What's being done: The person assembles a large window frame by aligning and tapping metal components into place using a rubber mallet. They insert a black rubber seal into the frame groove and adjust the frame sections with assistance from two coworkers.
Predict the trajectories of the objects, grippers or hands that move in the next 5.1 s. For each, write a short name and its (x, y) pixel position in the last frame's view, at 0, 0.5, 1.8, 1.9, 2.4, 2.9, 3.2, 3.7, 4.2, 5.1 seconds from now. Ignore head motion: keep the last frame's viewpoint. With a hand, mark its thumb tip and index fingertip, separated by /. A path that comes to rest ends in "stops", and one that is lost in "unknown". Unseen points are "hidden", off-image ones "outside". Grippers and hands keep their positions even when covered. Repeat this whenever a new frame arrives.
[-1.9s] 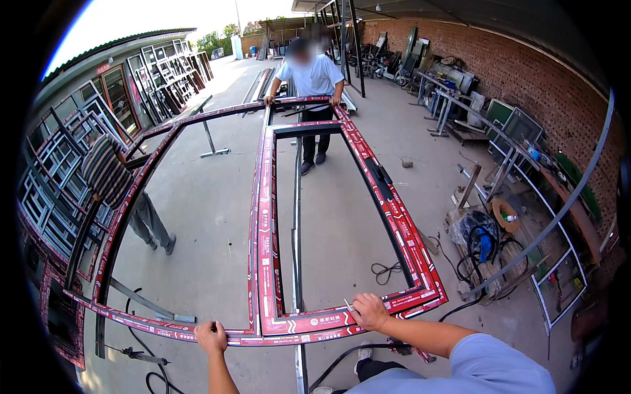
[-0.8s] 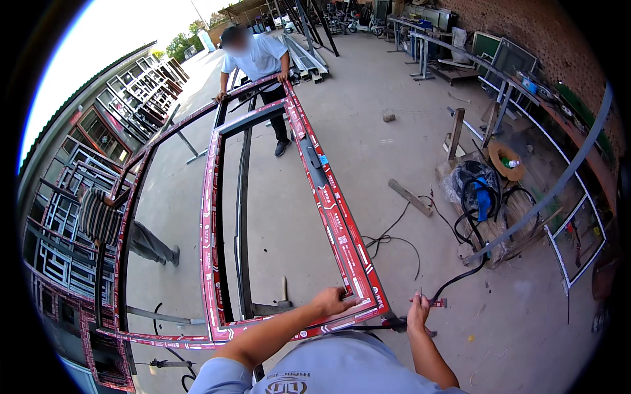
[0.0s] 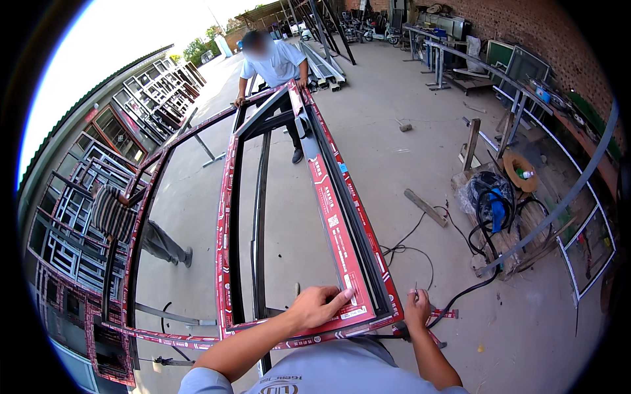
large red-taped window frame: (223, 222) (211, 224) (210, 236) (212, 250) (194, 273) (196, 277) (201, 276) (218, 262) (226, 263) (225, 264)
red-taped hinged window sash with handle: (286, 212) (146, 212) (130, 278) (147, 279) (254, 239) (295, 241) (277, 254) (277, 251) (283, 250) (283, 244)
small thin metal screw: (415, 287) hidden hidden hidden hidden hidden hidden (342, 287) (344, 292) (348, 289)
left hand: (350, 291)/(337, 304) (89, 298)/(102, 269) (94, 258)/(119, 254) (106, 261)/(142, 268) (345, 283)/(348, 278) (395, 292)/(389, 293) (362, 301)/(359, 296) (232, 353)/(232, 356) (227, 355)/(251, 334) (230, 352)/(249, 331)
right hand: (412, 290)/(412, 295) (398, 280)/(403, 282) (391, 257)/(404, 258) (379, 264)/(392, 265) (410, 340)/(423, 343) (428, 341)/(440, 345) (400, 318)/(414, 322) (341, 292)/(354, 295) (343, 296)/(355, 299) (347, 294)/(358, 295)

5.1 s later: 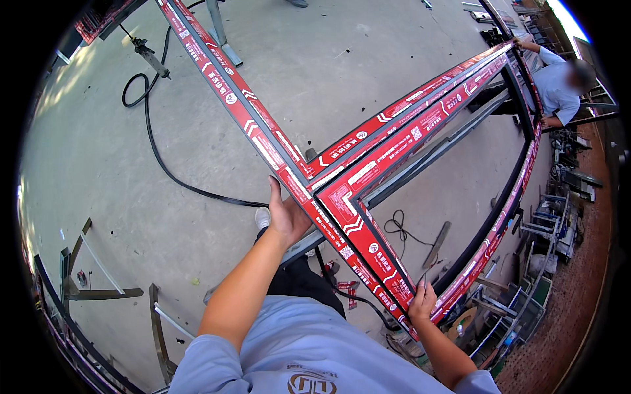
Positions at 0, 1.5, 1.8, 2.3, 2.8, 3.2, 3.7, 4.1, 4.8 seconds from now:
large red-taped window frame: (406, 103) (431, 99) (460, 101) (489, 107) (511, 92) (508, 84) (502, 80) (501, 87) (483, 110)
red-taped hinged window sash with handle: (446, 177) (453, 172) (462, 168) (472, 171) (484, 164) (482, 160) (482, 160) (483, 167) (475, 173)
small thin metal screw: (425, 280) (423, 279) (420, 278) (418, 275) (414, 275) (412, 279) (413, 280) (419, 277) (350, 333)
left hand: (267, 175)/(315, 176) (313, 193)/(278, 178) (334, 215)/(319, 165) (386, 177)/(390, 130) (411, 139)/(409, 99) (429, 122)/(430, 87) (435, 122)/(435, 88) (417, 136)/(415, 100) (288, 328)/(294, 315)
right hand: (422, 283)/(420, 290) (419, 283)/(418, 291) (417, 281)/(416, 289) (413, 280)/(412, 288) (411, 279)/(409, 288) (409, 281)/(407, 290) (411, 283)/(409, 291) (415, 280)/(414, 287) (349, 330)/(346, 332)

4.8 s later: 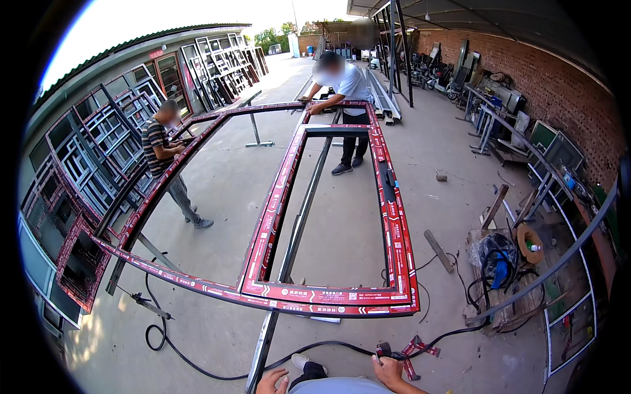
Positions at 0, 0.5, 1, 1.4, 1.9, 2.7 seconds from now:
small thin metal screw: (378, 359) hidden hidden hidden hidden (437, 362)
left hand: (292, 371)/(289, 361) (293, 369)/(290, 363) (284, 375)/(283, 371) outside outside outside/(259, 393)
right hand: (370, 356)/(377, 361) (383, 364)/(384, 368) (381, 366)/(382, 371) (381, 369)/(384, 374) (374, 366)/(378, 369) (428, 367)/(427, 374)

